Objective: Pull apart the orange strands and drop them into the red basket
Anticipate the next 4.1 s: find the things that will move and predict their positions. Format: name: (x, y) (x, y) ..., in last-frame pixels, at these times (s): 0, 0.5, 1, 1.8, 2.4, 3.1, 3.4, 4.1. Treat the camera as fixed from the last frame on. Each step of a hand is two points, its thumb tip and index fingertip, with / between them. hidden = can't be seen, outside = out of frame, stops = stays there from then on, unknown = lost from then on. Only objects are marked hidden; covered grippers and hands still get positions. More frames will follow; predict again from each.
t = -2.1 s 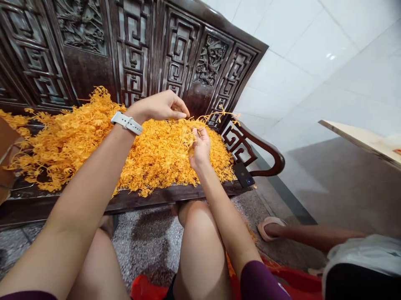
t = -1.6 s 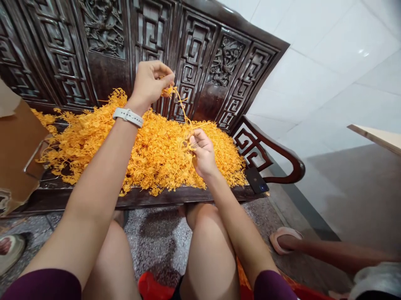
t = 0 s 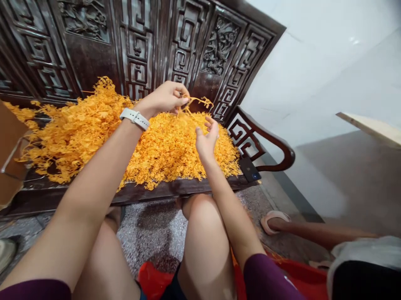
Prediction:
orange branching strand bunch: (190, 102) (199, 102) (200, 107) (195, 96) (182, 97) (207, 100) (199, 94) (191, 82)
left hand: (191, 104)/(188, 101) (200, 97)/(194, 98) unknown
right hand: (199, 125)/(205, 119) (200, 116)/(204, 118) (209, 112)/(205, 122) (210, 126)/(205, 143) (227, 128)/(215, 132) (217, 121)/(216, 134) (189, 191)/(192, 197) (236, 134)/(227, 125)

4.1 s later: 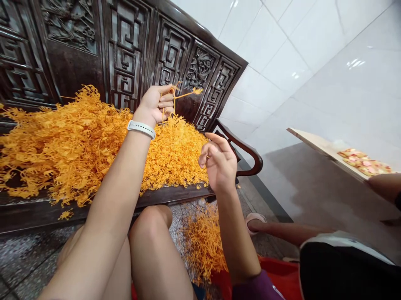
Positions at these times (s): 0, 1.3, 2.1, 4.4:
orange branching strand bunch: (175, 96) (165, 117) (188, 109) (134, 94)
left hand: (172, 83)/(169, 87) (170, 117)/(165, 119) (187, 100)/(181, 107) (135, 93)/(134, 94)
right hand: (212, 141)/(206, 133) (147, 265)/(147, 263) (187, 137)/(197, 125) unknown

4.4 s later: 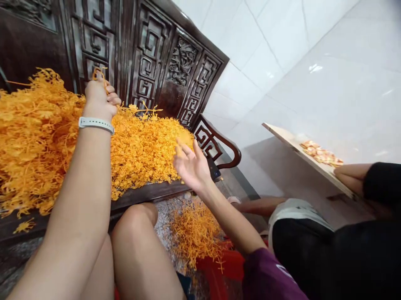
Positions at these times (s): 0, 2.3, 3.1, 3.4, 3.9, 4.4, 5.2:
orange branching strand bunch: (105, 85) (173, 101) (169, 84) (183, 103) (178, 94) (180, 96) (140, 63)
left hand: (106, 83)/(105, 85) (173, 100)/(169, 98) (175, 101)/(167, 100) (181, 115)/(176, 114) (177, 107)/(171, 106) (181, 106)/(175, 106) (147, 70)/(141, 75)

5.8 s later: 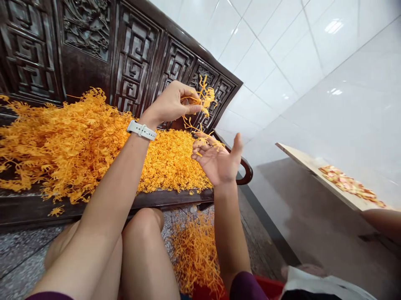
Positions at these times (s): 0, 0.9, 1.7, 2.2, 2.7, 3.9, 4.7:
orange branching strand bunch: (204, 100) (162, 75) (188, 94) (194, 99) (196, 117) (171, 106) (197, 119)
left hand: (201, 110)/(197, 109) (171, 79)/(165, 87) (190, 103)/(183, 106) (194, 104)/(188, 113) (197, 121)/(191, 126) (176, 104)/(173, 109) (193, 120)/(196, 122)
right hand: (234, 132)/(199, 135) (176, 252)/(167, 249) unknown

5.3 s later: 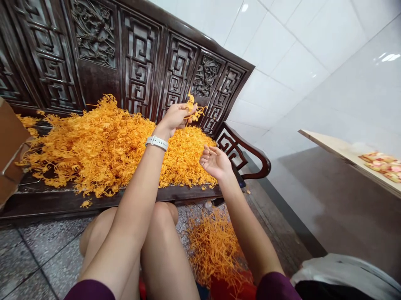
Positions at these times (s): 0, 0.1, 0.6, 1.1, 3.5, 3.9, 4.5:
orange branching strand bunch: (193, 109) (199, 112) (198, 117) (200, 117) hidden hidden hidden
left hand: (200, 106)/(194, 113) (205, 112)/(197, 118) (194, 122)/(197, 124) (201, 122)/(197, 127) (158, 157)/(156, 154) (137, 150)/(133, 148) (128, 150)/(128, 152)
right hand: (209, 144)/(207, 146) (208, 142)/(205, 141) (193, 203)/(196, 211) (210, 155)/(208, 153) (206, 210)/(202, 224) (233, 216)/(230, 216) (195, 160)/(197, 167)

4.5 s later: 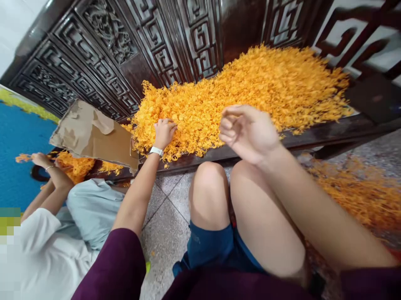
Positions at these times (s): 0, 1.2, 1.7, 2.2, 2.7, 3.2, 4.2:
orange branching strand bunch: hidden (200, 66) (199, 77) (197, 87) (196, 96) (207, 108) (198, 119)
left hand: (176, 127)/(178, 128) (213, 66)/(209, 75) unknown
right hand: (226, 107)/(229, 115) (174, 145)/(172, 137) (174, 145)/(170, 132) (194, 127)/(189, 123) (216, 95)/(219, 95) (212, 97)/(223, 95) (201, 106)/(211, 105)

